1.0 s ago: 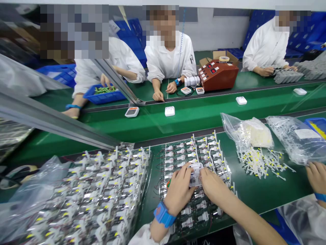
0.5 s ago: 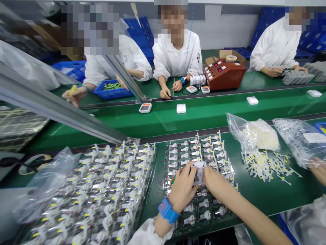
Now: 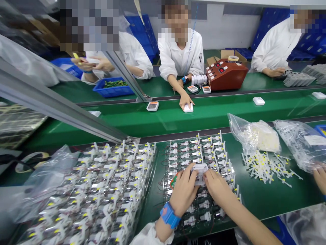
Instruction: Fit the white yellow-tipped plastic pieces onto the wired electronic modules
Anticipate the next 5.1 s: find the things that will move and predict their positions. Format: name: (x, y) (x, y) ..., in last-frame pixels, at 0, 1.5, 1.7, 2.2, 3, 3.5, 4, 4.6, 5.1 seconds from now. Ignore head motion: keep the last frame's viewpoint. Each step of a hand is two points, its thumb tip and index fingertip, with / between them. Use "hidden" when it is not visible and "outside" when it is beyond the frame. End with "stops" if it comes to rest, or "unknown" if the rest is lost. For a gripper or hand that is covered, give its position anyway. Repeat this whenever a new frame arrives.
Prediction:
white and orange handheld device: (199, 174) (199, 175) (200, 174) (200, 174) (202, 170) (209, 167) (316, 148) stops
left hand: (192, 183)/(199, 175) (198, 185)/(197, 173) (198, 185)/(197, 174) (197, 184)/(198, 173) (201, 179)/(199, 169) (211, 177)/(206, 168) (203, 175)/(200, 182) (192, 163)/(191, 174) (184, 159)/(179, 170)
right hand: (207, 177)/(204, 180) (228, 156)/(219, 158) (232, 152)/(222, 157) (226, 152)/(220, 156) (224, 153)/(223, 160) (223, 189)/(219, 191) (242, 194)/(239, 191) (255, 168)/(257, 169) (270, 180)/(266, 191)

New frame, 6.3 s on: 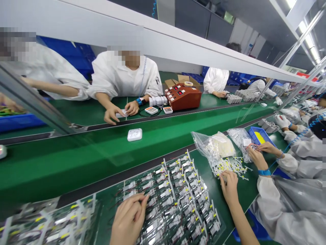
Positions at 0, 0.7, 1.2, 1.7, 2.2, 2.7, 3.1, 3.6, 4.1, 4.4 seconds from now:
white yellow-tipped plastic piece: hidden hidden hidden (225, 177) (204, 192) (198, 202) (194, 200) (190, 207) (189, 207) (186, 211)
wired electronic module: hidden hidden hidden hidden hidden (172, 223) (166, 226) (181, 222) (181, 221) (178, 219)
left hand: (147, 200)/(136, 220) (147, 200)/(136, 220) (146, 199)/(136, 220) (152, 202)/(148, 211) (169, 230)/(172, 227) (169, 227)/(172, 222) (162, 231)/(164, 231) (177, 229)/(177, 229) (176, 230)/(179, 228) (175, 227)/(176, 224)
right hand: (221, 176)/(221, 175) (224, 176)/(225, 177) (227, 177)/(225, 174) (225, 181)/(224, 178) (205, 197)/(204, 197) (200, 205)/(197, 207) (197, 206)/(194, 203) (191, 212)/(195, 206) (190, 214)/(194, 211) (196, 217)/(189, 211)

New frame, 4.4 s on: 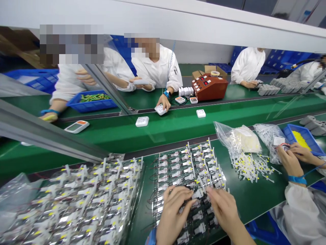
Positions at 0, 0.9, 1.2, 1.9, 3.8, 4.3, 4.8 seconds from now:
white and orange handheld device: (281, 143) (281, 143) (281, 143) (281, 143) (281, 143) (211, 163) (210, 163)
left hand: (194, 199)/(195, 197) (193, 200)/(197, 196) (203, 215)/(207, 211) (196, 216)/(206, 219) unknown
right hand: (212, 197)/(207, 190) (215, 201)/(206, 198) (209, 209)/(202, 214) (207, 208)/(201, 215) (248, 167)/(243, 159) (211, 158)/(206, 154) (210, 168)/(208, 158)

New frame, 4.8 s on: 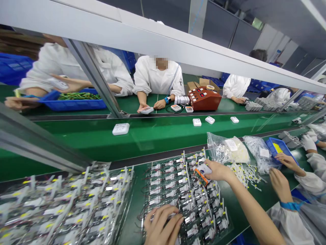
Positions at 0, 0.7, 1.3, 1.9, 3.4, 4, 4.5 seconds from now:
white and orange handheld device: (203, 173) (198, 180) (199, 186) (200, 187) (196, 183) (196, 183) (201, 175)
left hand: (176, 219)/(181, 218) (193, 202)/(191, 189) (195, 201)/(193, 193) (195, 200)/(194, 201) (194, 194)/(193, 198) (190, 179)/(187, 177) (194, 172)/(194, 167)
right hand: (206, 177)/(204, 167) (206, 176)/(206, 173) (208, 182)/(211, 179) (206, 191)/(202, 187) (203, 185)/(200, 182) (201, 188)/(199, 172) (204, 176)/(202, 163)

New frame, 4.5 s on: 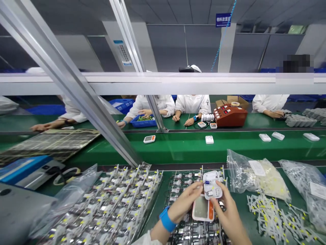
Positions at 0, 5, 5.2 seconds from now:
white and orange handheld device: (209, 193) (184, 113) (184, 113)
left hand: (203, 188)/(207, 183) (180, 136)/(181, 132) (193, 169)/(196, 159)
right hand: (215, 196)/(214, 182) (248, 238)/(243, 232) (252, 239)/(247, 234)

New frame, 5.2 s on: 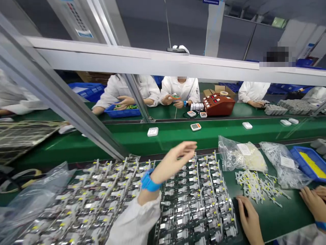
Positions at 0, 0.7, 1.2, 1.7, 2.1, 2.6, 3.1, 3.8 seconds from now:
wired electronic module: hidden (197, 216) (197, 220) (190, 218) (193, 215) (193, 214) (199, 210) (201, 209)
white yellow-tipped plastic piece: hidden hidden hidden hidden (257, 181) (258, 178) (218, 193) (206, 202)
left hand: (192, 154)/(194, 144) (193, 223)/(199, 217) (192, 220)/(196, 219) (189, 220)/(188, 222) (193, 217)/(190, 218) (194, 216)/(191, 217) (198, 212)/(196, 214) (199, 212)/(196, 213)
right hand: (240, 203)/(236, 201) (239, 204)/(235, 202) (245, 199)/(243, 195) (247, 187)/(246, 186) (257, 185)/(255, 183) (259, 181)/(257, 180) (223, 192)/(219, 195) (210, 201)/(207, 206)

